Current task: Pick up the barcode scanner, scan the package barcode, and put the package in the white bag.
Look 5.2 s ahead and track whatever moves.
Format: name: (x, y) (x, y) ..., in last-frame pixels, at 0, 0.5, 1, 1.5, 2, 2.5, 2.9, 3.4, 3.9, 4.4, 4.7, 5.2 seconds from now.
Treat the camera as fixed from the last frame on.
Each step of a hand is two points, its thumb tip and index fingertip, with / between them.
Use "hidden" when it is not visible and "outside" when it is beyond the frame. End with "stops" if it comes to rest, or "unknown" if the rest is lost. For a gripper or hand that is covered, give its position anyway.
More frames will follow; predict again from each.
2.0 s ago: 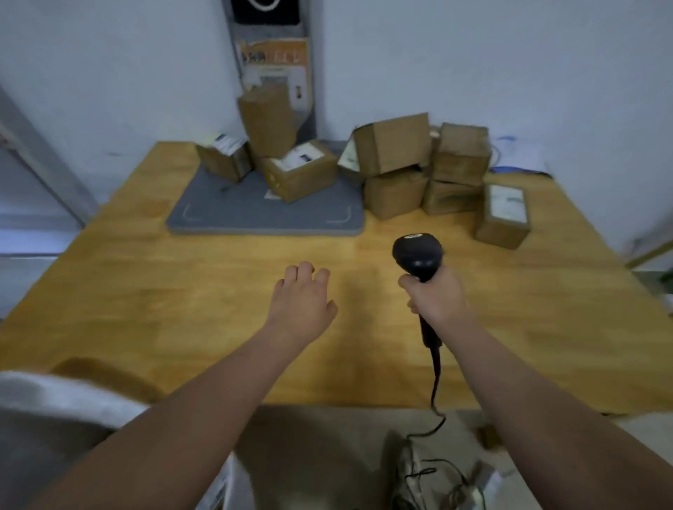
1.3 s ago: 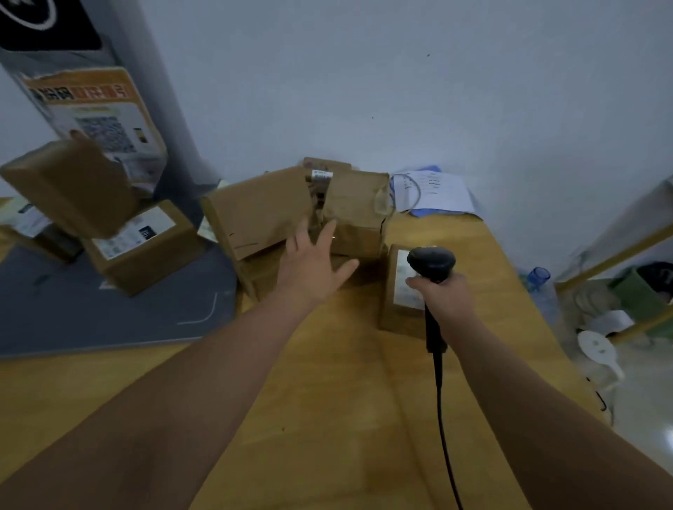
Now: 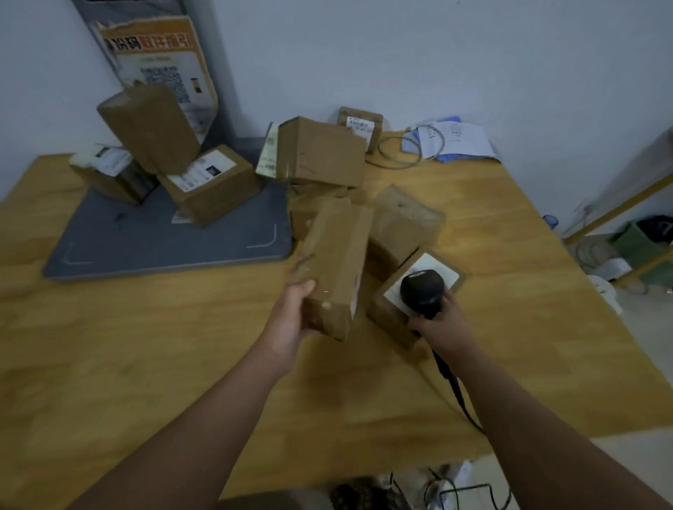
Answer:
black barcode scanner: (424, 297) (346, 347) (320, 329) (317, 330) (239, 386) (242, 384) (247, 386) (234, 388) outside outside outside outside
cardboard box with 15H label and handwriting: (334, 265) (255, 312) (268, 307) (222, 316) (200, 344) (199, 346) (200, 344) (186, 348) outside outside outside outside
small cardboard box with white label: (410, 298) (351, 321) (352, 308) (346, 295) stops
left hand: (312, 277)/(319, 271) (217, 345)/(223, 327) (299, 288)/(257, 253) (219, 337)/(176, 297) (184, 384)/(141, 347) (184, 387)/(142, 345) (185, 385)/(142, 346) (172, 391)/(121, 356) outside outside outside outside
right hand: (409, 320)/(419, 289) (333, 375)/(336, 341) (317, 359)/(322, 328) (305, 354)/(317, 340) (211, 402)/(218, 423) (216, 401)/(223, 413) (223, 403)/(229, 420) (204, 414)/(218, 411) outside outside outside outside

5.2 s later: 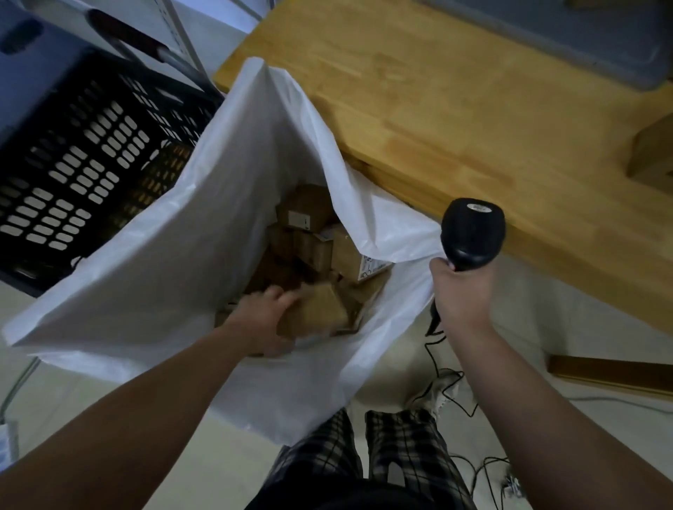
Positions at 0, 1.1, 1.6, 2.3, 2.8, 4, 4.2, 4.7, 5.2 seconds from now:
black barcode scanner: (471, 238) outside outside outside outside outside outside outside outside
small cardboard box with white label: (653, 154) (653, 154) outside outside outside outside outside outside outside
large white bag: (231, 263) (273, 247) stops
left hand: (295, 341)/(300, 288) (539, 178)/(544, 158) outside (635, 111)/(661, 59) (612, 123)/(608, 88) outside outside/(662, 89) outside/(661, 108) outside/(649, 122)
right hand: (436, 263)/(455, 262) (637, 214)/(656, 206) outside outside outside outside outside outside outside

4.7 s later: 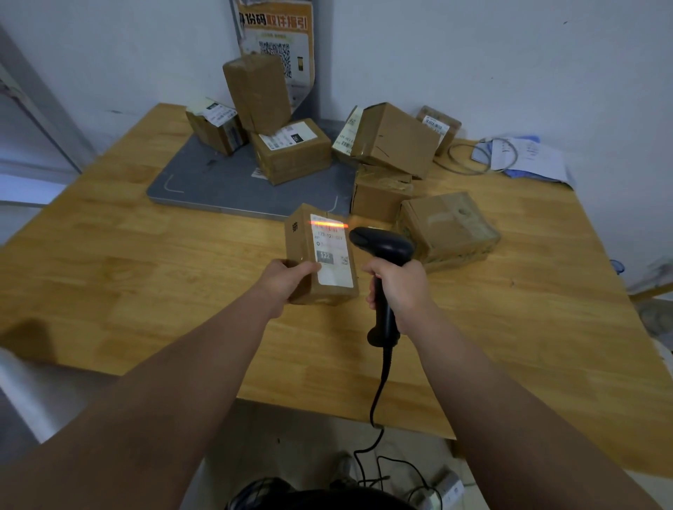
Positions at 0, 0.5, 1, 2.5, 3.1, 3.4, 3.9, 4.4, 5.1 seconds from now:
black barcode scanner: (385, 256) (363, 262) (164, 314) (125, 440) (292, 328) (421, 262) (502, 213) (478, 250) (454, 228)
small cardboard box with white label: (321, 254) (310, 269) (100, 322) outside hidden hidden hidden hidden hidden
taped cardboard box with green lettering: (449, 228) (449, 228) (449, 228) (449, 228) (449, 228) (449, 228) (443, 234) (403, 258) (375, 261)
large white bag: (58, 431) (58, 431) (58, 431) outside (46, 443) stops
left hand: (319, 264)/(305, 264) (307, 271)/(296, 277) (91, 324)/(86, 322) (17, 484)/(19, 461) (188, 337)/(191, 317) (327, 274)/(324, 255) (426, 232)/(422, 213) (375, 243)/(362, 230) (351, 241)/(339, 239)
right hand: (363, 267)/(366, 279) (341, 275)/(343, 284) (140, 337)/(152, 353) (97, 467)/(134, 427) (266, 341)/(282, 333) (396, 266)/(407, 268) (480, 215)/(491, 211) (453, 255)/(459, 248) (428, 237)/(426, 220)

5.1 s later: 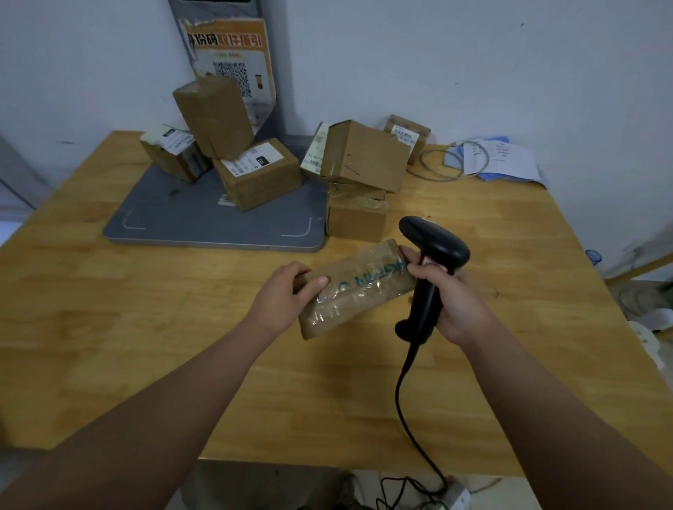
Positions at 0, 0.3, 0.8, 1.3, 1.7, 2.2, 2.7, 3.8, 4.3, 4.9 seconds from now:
black barcode scanner: (432, 256) (412, 251) (392, 286) (359, 298) (359, 298) (354, 301) (155, 405) (112, 503) (147, 497) (177, 422)
taped cardboard box with green lettering: (355, 287) (341, 271) (334, 292) (311, 284) (308, 285) (300, 289) (75, 424) outside outside outside
left hand: (326, 276)/(313, 272) (341, 303)/(304, 238) (315, 291)/(291, 286) (301, 293)/(277, 291) (299, 296)/(275, 294) (296, 295)/(280, 304) (79, 446)/(66, 427) outside outside (34, 483)/(39, 435)
right hand: (406, 268)/(402, 248) (382, 261)/(382, 243) (366, 293)/(375, 286) (340, 307)/(347, 327) (341, 307)/(349, 331) (334, 314)/(340, 329) (133, 439)/(141, 450) outside outside (169, 445)/(176, 451)

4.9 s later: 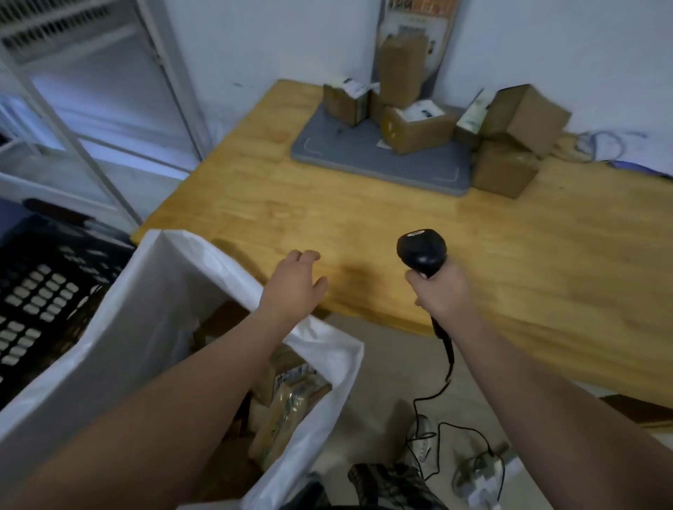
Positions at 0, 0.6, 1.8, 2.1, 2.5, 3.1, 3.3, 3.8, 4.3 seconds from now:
black barcode scanner: (423, 257) (621, 150) (569, 136) (566, 167) (551, 192) (563, 162) (615, 183) (580, 215) (594, 205)
cardboard box with 010 label: (525, 119) (525, 119) (548, 114) (556, 134) (540, 157) (609, 146) (650, 136) (616, 167) outside
worn cardboard box with orange-trimmed label: (505, 169) (505, 169) (494, 182) (483, 215) (464, 254) (464, 254) (464, 254) (461, 253) (491, 227)
small cardboard box with pale green label: (473, 117) (473, 117) (509, 110) (509, 131) (480, 160) (517, 163) stops
left hand: (325, 273)/(317, 251) (503, 166)/(489, 152) (542, 100)/(508, 121) (548, 121)/(494, 145) (508, 156)/(460, 164) (524, 143)/(529, 164) (569, 143)/(572, 164) (522, 246)/(513, 202) (527, 189)/(514, 199)
right hand: (412, 272)/(419, 275) (604, 169)/(613, 170) (551, 135)/(545, 137) (548, 164)/(539, 170) (532, 193)/(532, 196) (529, 180)/(560, 171) (578, 185)/(583, 185) (556, 221)/(560, 213) (573, 198)/(559, 201)

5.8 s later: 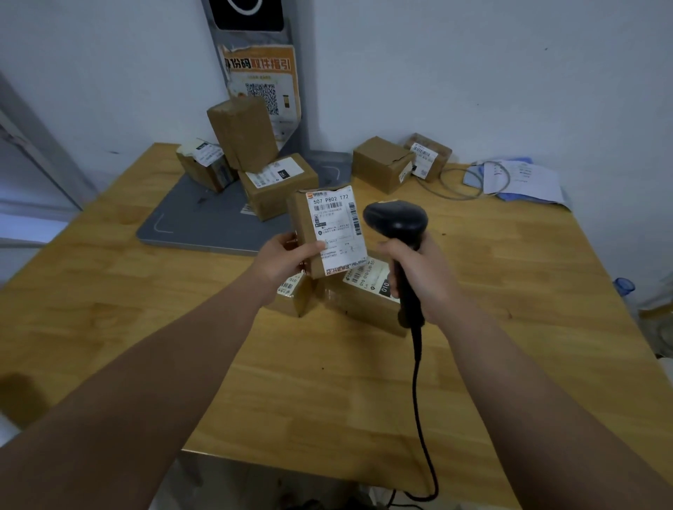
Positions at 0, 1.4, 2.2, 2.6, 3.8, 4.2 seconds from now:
black barcode scanner: (400, 231) (365, 261) outside outside (360, 306) (345, 298)
worn cardboard box with orange-trimmed label: (329, 231) (322, 242) outside outside hidden hidden
small cardboard box with pale green label: (291, 292) (291, 292) (291, 292) (291, 292) (262, 277) (275, 304)
left hand: (324, 245)/(311, 236) (324, 257)/(294, 242) outside outside (298, 303)/(262, 268) (266, 334)/(271, 283)
right hand: (374, 245)/(385, 240) (345, 273)/(351, 287) outside outside (342, 321)/(346, 325) (335, 316)/(343, 327)

